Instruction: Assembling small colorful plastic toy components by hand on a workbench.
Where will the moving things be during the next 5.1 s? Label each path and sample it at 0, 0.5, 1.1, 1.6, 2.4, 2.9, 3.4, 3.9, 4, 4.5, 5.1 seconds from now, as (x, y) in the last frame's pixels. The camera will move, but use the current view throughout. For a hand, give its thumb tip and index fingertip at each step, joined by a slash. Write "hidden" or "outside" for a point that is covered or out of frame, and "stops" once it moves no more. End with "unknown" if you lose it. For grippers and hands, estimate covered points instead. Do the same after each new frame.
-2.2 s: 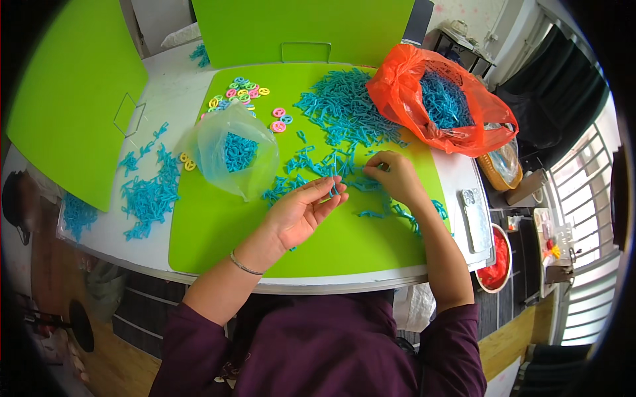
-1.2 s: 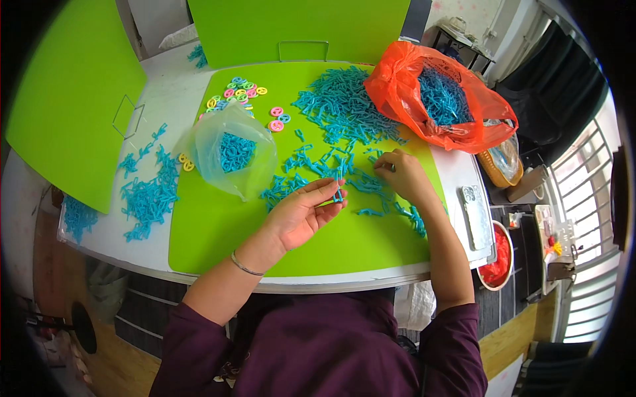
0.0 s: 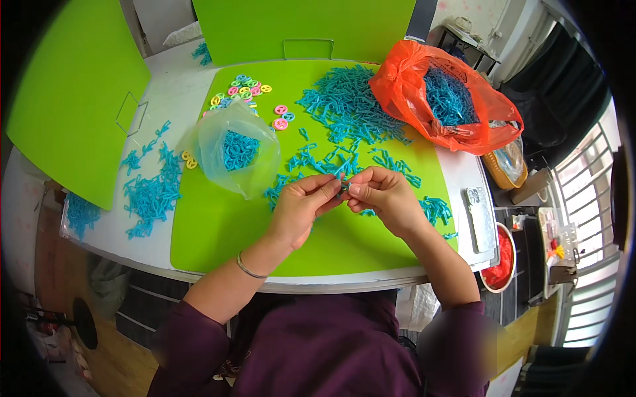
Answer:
blue plastic toy assembly: (340, 182) (339, 178) (245, 182) hidden hidden hidden hidden hidden hidden hidden hidden
blue plastic toy assembly: hidden hidden hidden hidden (333, 179) (340, 178) (346, 180) (347, 178) (347, 178) (345, 179) (348, 188)
blue plastic link: hidden hidden hidden hidden hidden (390, 168) (368, 167) (358, 176) (356, 176) (351, 180) hidden
left hand: (334, 185)/(342, 179) (340, 187)/(340, 175) (266, 191)/(264, 179) (143, 205)/(138, 186) (326, 168)/(336, 168) (336, 179)/(341, 176) (341, 184)/(348, 180) (340, 184)/(346, 178) (341, 184)/(346, 178) (339, 184)/(342, 177) (335, 181)/(340, 173)
right hand: (355, 186)/(350, 186) (349, 189)/(348, 187) (422, 165)/(422, 155) (424, 178)/(425, 173) (386, 164)/(384, 160) (395, 173)/(396, 165) (376, 169)/(369, 168) (367, 179)/(360, 175) (367, 179)/(359, 174) (364, 188)/(355, 176) (377, 178)/(367, 169)

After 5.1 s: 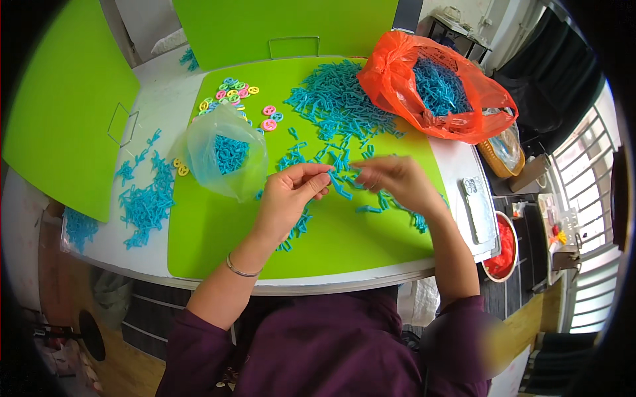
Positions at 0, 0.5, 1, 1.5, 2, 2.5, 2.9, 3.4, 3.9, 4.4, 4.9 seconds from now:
blue plastic toy assembly: (339, 186) (342, 188) (350, 192) (344, 205) (347, 207) (356, 201) (351, 207) (345, 169) (328, 176) (332, 174) (338, 180)
small blue plastic pin: hidden (400, 156) (356, 182) (348, 194) (350, 198) (357, 188) (355, 187) hidden hidden hidden hidden
small blue plastic clip: hidden hidden hidden hidden hidden hidden hidden hidden hidden (382, 158) (347, 184)
left hand: (326, 180)/(330, 171) (326, 181)/(331, 172) (339, 197)/(342, 185) (339, 202)/(339, 193) (340, 206)/(338, 202) (345, 199)/(343, 192) (342, 195)/(341, 201) (342, 182)/(339, 173) (317, 173)/(328, 172) (322, 175)/(333, 170) (325, 177)/(334, 172)
right hand: (368, 173)/(359, 165) (402, 157)/(403, 153) (364, 180)/(359, 183) (350, 195)/(353, 196) (350, 198)/(353, 199) (361, 183)/(358, 188) (359, 185)/(358, 185) (363, 161)/(358, 165) (403, 164)/(404, 158) (388, 166)/(387, 159) (353, 184)/(347, 181)

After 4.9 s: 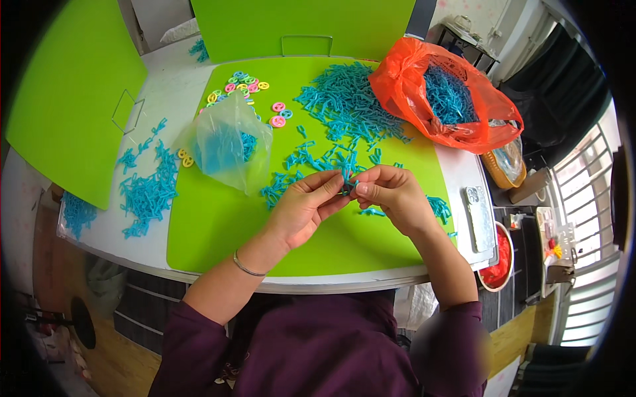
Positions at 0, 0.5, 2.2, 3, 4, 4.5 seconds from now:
blue plastic link: hidden hidden hidden (368, 192) (360, 172) (360, 178)
left hand: (333, 178)/(343, 173) (334, 184)/(335, 176) (300, 190)/(308, 173) (349, 189)/(344, 186) (346, 180)/(358, 174) (345, 185)/(352, 176)
right hand: (361, 186)/(355, 183) (353, 191)/(351, 190) (388, 189)/(390, 177) (373, 196)/(373, 188) (371, 183)/(369, 168) (360, 186)/(366, 180)

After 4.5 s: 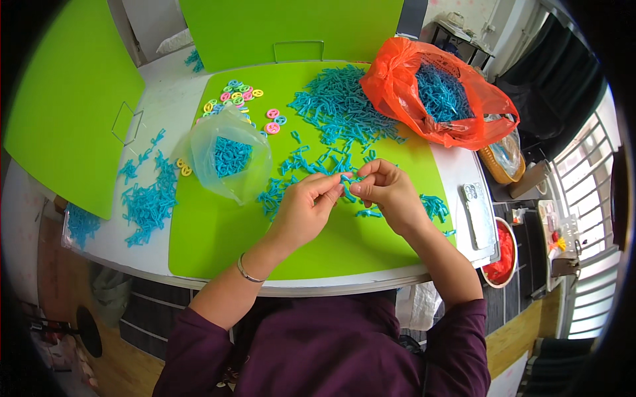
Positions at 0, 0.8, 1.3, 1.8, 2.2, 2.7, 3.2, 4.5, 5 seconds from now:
blue plastic toy assembly: (346, 185) (335, 183) (350, 185) (356, 193) (355, 195) (353, 201) (344, 183) stops
small blue plastic pin: hidden (378, 135) (378, 148) (363, 180) (358, 185) (356, 197) hidden hidden hidden
left hand: (339, 187)/(345, 179) (340, 179)/(343, 179) (343, 182)/(348, 185) (348, 190)/(349, 190) (346, 192)/(346, 195) (344, 197)/(343, 199) (337, 180)/(345, 178) (335, 177)/(348, 175) (337, 185)/(336, 178)
right hand: (354, 188)/(359, 182) (384, 139)/(380, 133) (382, 156)/(380, 152) (372, 179)/(367, 176) (364, 187)/(362, 185) (360, 197)/(359, 195) (368, 152)/(362, 153) (362, 186)/(355, 183) (355, 190)/(352, 189)

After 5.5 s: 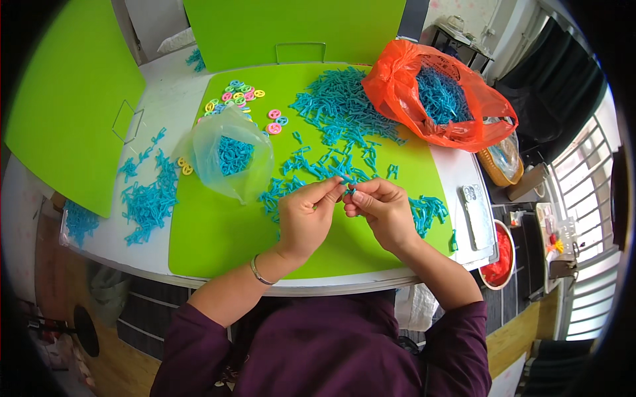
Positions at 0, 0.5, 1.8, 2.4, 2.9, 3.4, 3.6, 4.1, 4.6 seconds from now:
blue plastic toy assembly: hidden hidden hidden (355, 185) (341, 185) (344, 185) (342, 184) (347, 180) (338, 200)
small blue plastic clip: hidden hidden (386, 167) (364, 181) (354, 188) (352, 194) (349, 196) hidden hidden
left hand: (339, 188)/(339, 180) (354, 190)/(352, 177) (335, 189)/(341, 177) (349, 189)/(354, 181) (333, 183)/(338, 175) (337, 192)/(341, 186) (340, 191)/(342, 185) (344, 186)/(348, 180) (338, 189)/(339, 167)
right hand: (357, 195)/(353, 191) (359, 189)/(350, 185) (388, 171)/(390, 162) (369, 185)/(359, 177) (364, 187)/(357, 185) (358, 193)/(354, 193) (356, 196)/(351, 195) (355, 189)/(349, 183) (382, 167)/(379, 157)

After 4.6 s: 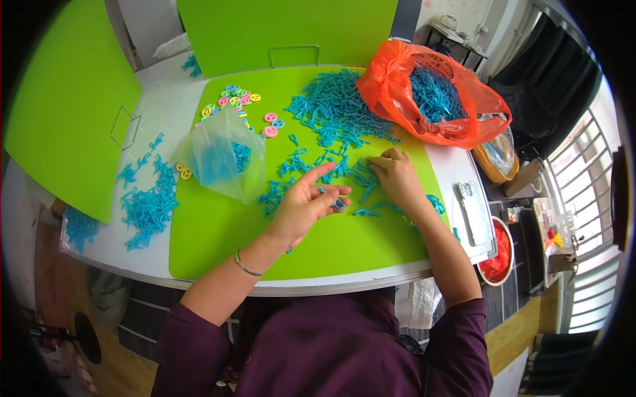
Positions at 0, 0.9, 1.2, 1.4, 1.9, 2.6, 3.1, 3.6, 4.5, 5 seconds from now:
blue plastic toy assembly: (335, 200) (341, 196) (343, 197) (343, 197) (344, 198) (331, 184) (321, 191) (329, 189) (343, 202) (340, 208)
blue plastic link: (369, 163) (354, 183) (352, 183) (351, 184) (353, 186) hidden hidden hidden hidden hidden
small blue plastic pin: hidden hidden hidden hidden hidden hidden (363, 167) (344, 189) (351, 184) (348, 195)
left hand: (335, 190)/(336, 168) (332, 188)/(340, 184) (333, 188)/(340, 185) (332, 188)/(342, 186) (331, 188)/(344, 186) (321, 178)/(328, 176) (334, 199)/(323, 174) (338, 205)/(324, 160) (330, 185)/(322, 165) (333, 193)/(328, 178)
right hand: (378, 167)/(375, 158) (366, 189)/(366, 182) (365, 189)/(365, 182) (366, 191)/(365, 183) (367, 192)/(367, 186) (366, 180)/(362, 168) (367, 169)/(365, 162) (349, 192)/(343, 189) (356, 189)/(350, 185) (352, 196)/(349, 192)

